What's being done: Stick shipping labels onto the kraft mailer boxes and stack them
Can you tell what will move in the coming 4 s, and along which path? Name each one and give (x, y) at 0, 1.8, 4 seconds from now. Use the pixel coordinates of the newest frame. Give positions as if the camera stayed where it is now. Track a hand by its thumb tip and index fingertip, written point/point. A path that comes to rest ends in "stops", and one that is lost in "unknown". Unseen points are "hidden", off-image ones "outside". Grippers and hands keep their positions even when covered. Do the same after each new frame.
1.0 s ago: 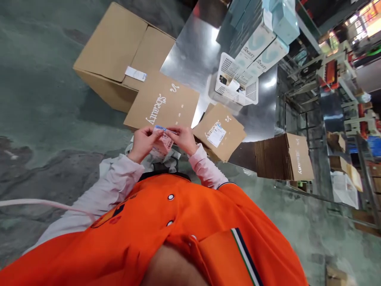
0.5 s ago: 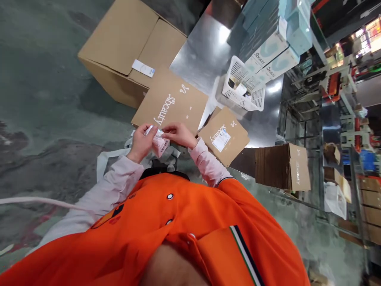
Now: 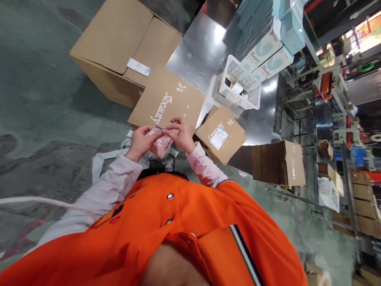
strip of shipping labels: (161, 143) (182, 134) (183, 131)
left hand: (164, 133)/(158, 133) (184, 141)/(176, 136) (184, 144)/(177, 138)
right hand: (162, 130)/(164, 130) (192, 139)/(195, 132) (192, 144)/(193, 138)

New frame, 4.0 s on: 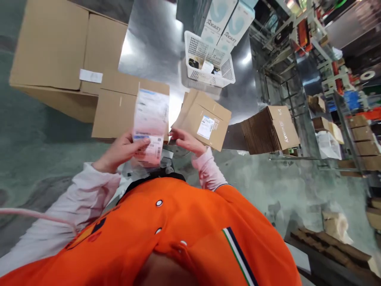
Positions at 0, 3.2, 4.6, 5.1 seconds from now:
strip of shipping labels: (149, 129) (148, 149) hidden (122, 97)
flat kraft mailer box: hidden (135, 112) (137, 110) (210, 105)
right hand: (169, 140)/(169, 133) (152, 146)/(151, 146) (161, 130)/(168, 125) (226, 123)/(233, 121)

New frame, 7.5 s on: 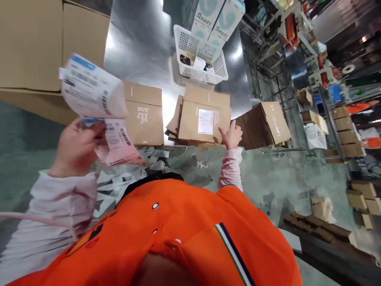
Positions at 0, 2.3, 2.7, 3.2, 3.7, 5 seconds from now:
strip of shipping labels: (102, 111) (100, 109) (146, 140) (133, 152) (134, 155) hidden
flat kraft mailer box: (141, 114) (191, 86) (206, 121) stops
left hand: (106, 125)/(104, 121) (101, 108)/(101, 103) (145, 147)/(142, 140) (129, 144)/(127, 151) (132, 154)/(134, 153) unknown
right hand: (217, 124)/(227, 120) (216, 119)/(219, 111) (146, 145)/(147, 138) (131, 143)/(131, 141) (129, 111)/(133, 110) (119, 118)/(116, 105)

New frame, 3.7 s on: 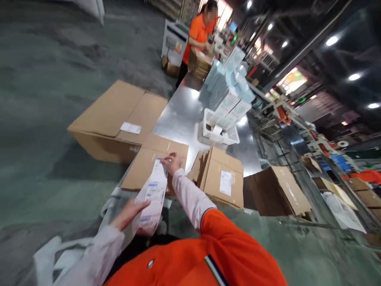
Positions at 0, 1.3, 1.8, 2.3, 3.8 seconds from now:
strip of shipping labels: (152, 200) hidden (155, 216) (139, 187) (136, 187)
right hand: (162, 158)/(164, 157) (153, 163)/(155, 152) unknown

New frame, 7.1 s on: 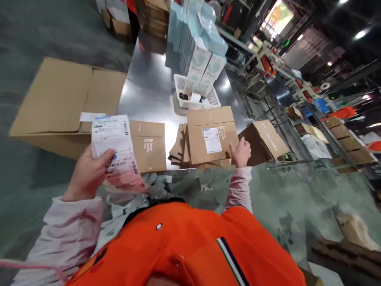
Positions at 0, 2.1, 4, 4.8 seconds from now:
strip of shipping labels: (117, 153) hidden (92, 163) (107, 151)
flat kraft mailer box: (146, 146) (135, 134) (211, 139) hidden
flat kraft mailer box: hidden hidden (137, 145) (212, 123)
right hand: (230, 141)/(235, 136) (165, 154)/(169, 145) (145, 173)/(141, 167) (235, 140)/(240, 134)

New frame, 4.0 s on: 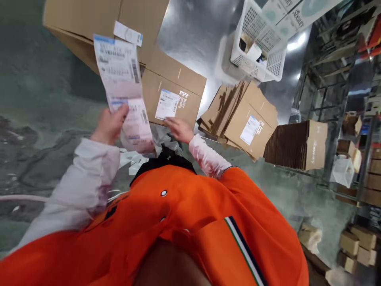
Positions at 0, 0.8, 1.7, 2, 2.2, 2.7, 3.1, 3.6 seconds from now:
strip of shipping labels: (125, 95) (148, 92) (163, 129) (158, 129) (135, 130) (139, 84) (160, 87) (165, 132)
flat kraft mailer box: (171, 93) (270, 104) (256, 127) (256, 127) (256, 127) (256, 127) hidden hidden
flat kraft mailer box: hidden (170, 92) (170, 92) (170, 92) (170, 92) (172, 95) (259, 108) (256, 127)
left hand: (131, 106)/(132, 110) (158, 98)/(146, 75) (166, 124)/(161, 124) (160, 144)/(158, 141) (142, 145)/(139, 146) (136, 83)/(138, 87) (165, 92)/(158, 83) (168, 125)/(164, 121)
right hand: (171, 127)/(168, 119) (283, 138)/(290, 131) (166, 109)/(167, 108) (171, 91)/(177, 86) (153, 117)/(154, 100) (185, 120)/(190, 115) (279, 136)/(280, 130) (164, 130)/(166, 124)

